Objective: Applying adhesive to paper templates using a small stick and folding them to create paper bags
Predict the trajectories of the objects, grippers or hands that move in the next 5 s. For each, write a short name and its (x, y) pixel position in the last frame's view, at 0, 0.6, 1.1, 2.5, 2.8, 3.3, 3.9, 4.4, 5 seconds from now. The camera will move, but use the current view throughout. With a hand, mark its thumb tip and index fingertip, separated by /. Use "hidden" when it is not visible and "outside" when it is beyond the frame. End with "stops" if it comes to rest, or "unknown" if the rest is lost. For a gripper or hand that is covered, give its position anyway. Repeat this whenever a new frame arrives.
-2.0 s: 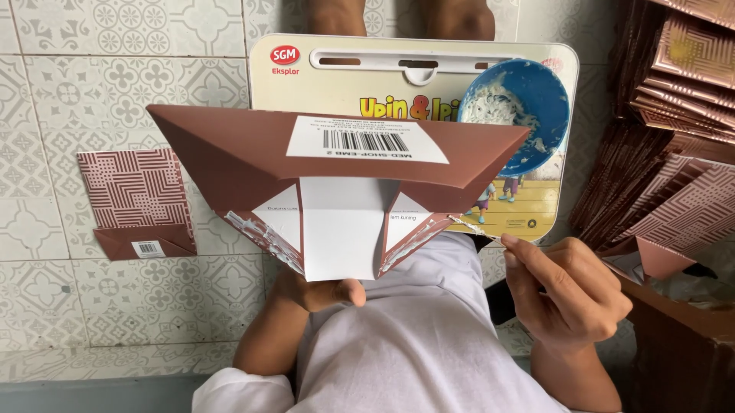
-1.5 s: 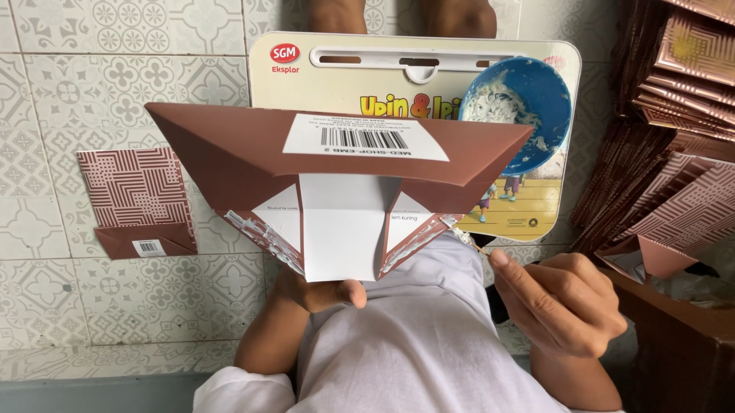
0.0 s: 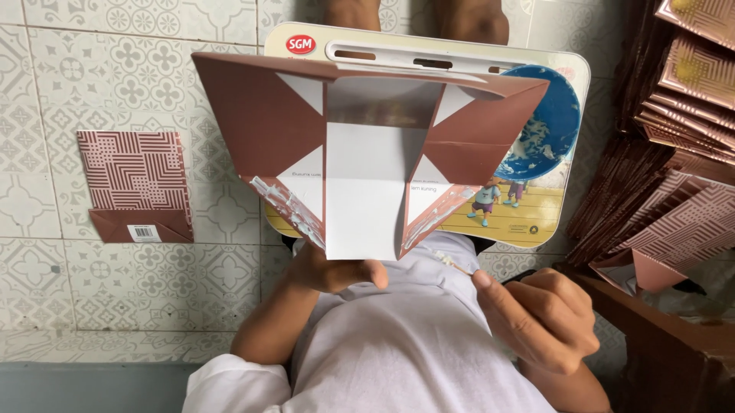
pink patterned paper bag: (367, 158) (366, 151) (381, 151) (377, 198) (382, 191) (372, 154) (351, 153) (367, 157) (368, 162)
thin wooden glue stick: (457, 266) (517, 202) (559, 158) (575, 178) stops
left hand: (385, 277)/(374, 215) (382, 275)/(379, 206) (398, 271)/(387, 190) (384, 324)/(373, 206) (401, 290)/(387, 180) (352, 191)/(360, 155) (391, 176)/(381, 129) (408, 179)/(398, 134) (406, 169)/(397, 122)
right hand: (481, 269)/(486, 282) (566, 251)/(572, 239) (560, 168)/(565, 154) (442, 254)/(532, 148) (453, 228)/(524, 157) (411, 152)/(464, 104) (385, 142)/(423, 90) (411, 167)/(410, 148) (409, 169)/(406, 141)

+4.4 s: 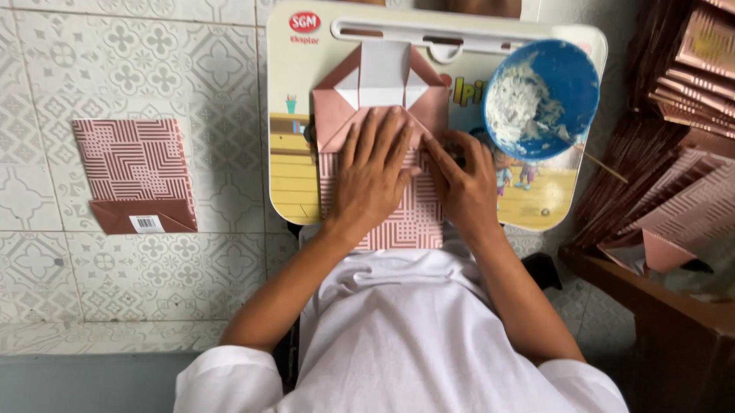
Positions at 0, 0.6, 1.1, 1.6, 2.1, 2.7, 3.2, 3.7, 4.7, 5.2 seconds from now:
left hand: (423, 168)/(413, 122) (421, 157)/(412, 109) (409, 153)/(412, 110) (406, 148)/(408, 106) stops
right hand: (426, 156)/(426, 136) (425, 158)/(422, 129) (416, 151)/(414, 120) (415, 151)/(413, 117) (433, 173)/(436, 140) (409, 156)/(416, 119) (446, 182)/(451, 177) (453, 159)/(438, 148) (410, 181)/(441, 134) (413, 184)/(443, 135)

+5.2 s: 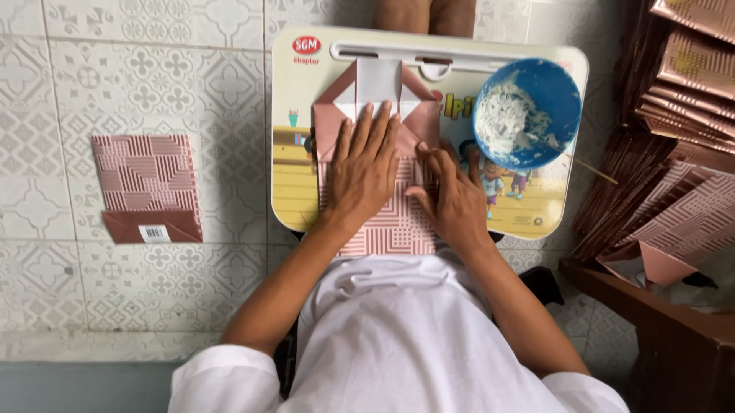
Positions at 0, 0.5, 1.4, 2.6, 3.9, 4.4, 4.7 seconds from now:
left hand: (400, 151)/(399, 114) (402, 155)/(397, 116) (402, 151)/(397, 113) (408, 165)/(400, 118) (388, 163)/(380, 123) (339, 149)/(345, 132) (339, 148)/(327, 136)
right hand: (403, 188)/(430, 140) (387, 185)/(412, 132) (395, 185)/(420, 144) (382, 184)/(408, 133) (394, 170)/(409, 128) (382, 153)/(389, 135) (348, 138)/(362, 127)

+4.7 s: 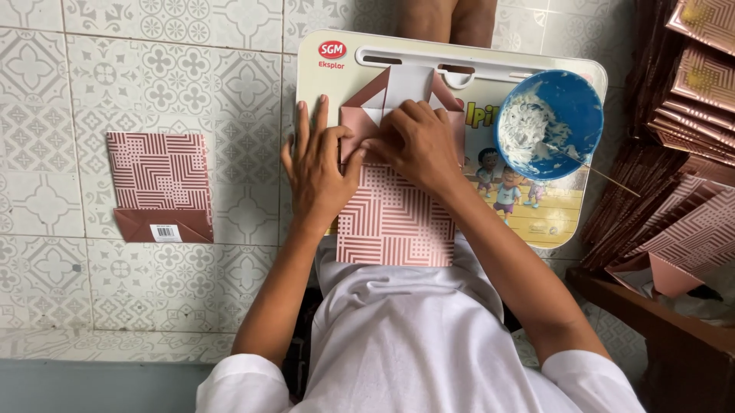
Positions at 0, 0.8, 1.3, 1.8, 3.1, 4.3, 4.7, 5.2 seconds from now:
pink patterned paper bag: (397, 169) (398, 166) (398, 163) (399, 164) (374, 142) (348, 130) stops
left hand: (363, 151)/(352, 139) (345, 158)/(350, 142) (343, 157)/(352, 143) (355, 162)/(379, 148) (410, 140)/(414, 120) (375, 146)/(376, 138) (391, 123)/(383, 105) (402, 144)/(383, 126)
right hand: (372, 142)/(387, 131) (351, 143)/(396, 109) (377, 131)/(399, 104) (406, 107)/(420, 104) (417, 189)/(427, 173) (412, 182)/(414, 174) stops

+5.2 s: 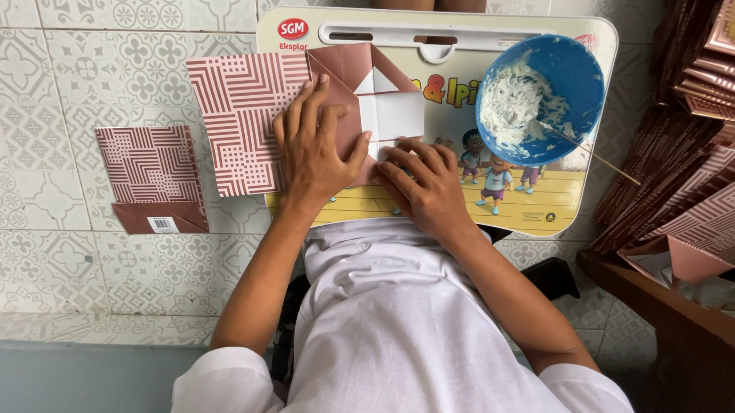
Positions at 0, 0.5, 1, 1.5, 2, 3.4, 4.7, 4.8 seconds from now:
thin wooden glue stick: (594, 154) (594, 154) (594, 154) (570, 137) (572, 132) (366, 156) stops
left hand: (369, 132)/(346, 113) (354, 138)/(343, 137) (342, 138)/(338, 143) (343, 140)/(345, 135) (343, 147)/(342, 133) (338, 151)/(337, 135) stops
right hand: (378, 173)/(377, 164) (379, 171)/(378, 162) (462, 177)/(476, 167) (567, 150)/(589, 148) (593, 141)/(599, 141) (391, 170)/(392, 164) (386, 169)/(388, 162) (393, 167)/(396, 162)

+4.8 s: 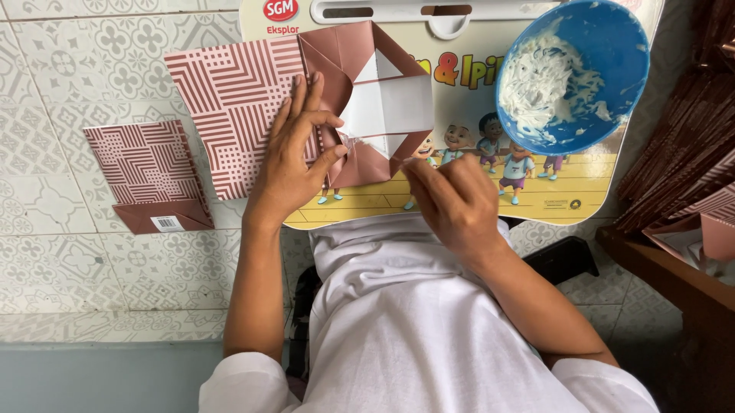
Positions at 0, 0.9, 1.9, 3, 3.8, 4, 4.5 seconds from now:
thin wooden glue stick: (379, 151) (387, 97) (380, 100) (418, 114) (571, 110) (574, 117) (578, 123)
left hand: (345, 149)/(338, 129) (346, 145)/(338, 129) (346, 146)/(337, 130) (354, 149)/(339, 130) (352, 141)/(349, 107) (355, 138)/(347, 115) (358, 129)/(346, 117)
right hand: (407, 167)/(410, 162) (409, 116)/(412, 113) (422, 121)/(398, 117) (458, 134)/(437, 137) (600, 129)/(600, 135) (598, 130)/(600, 133) (593, 127)/(601, 128)

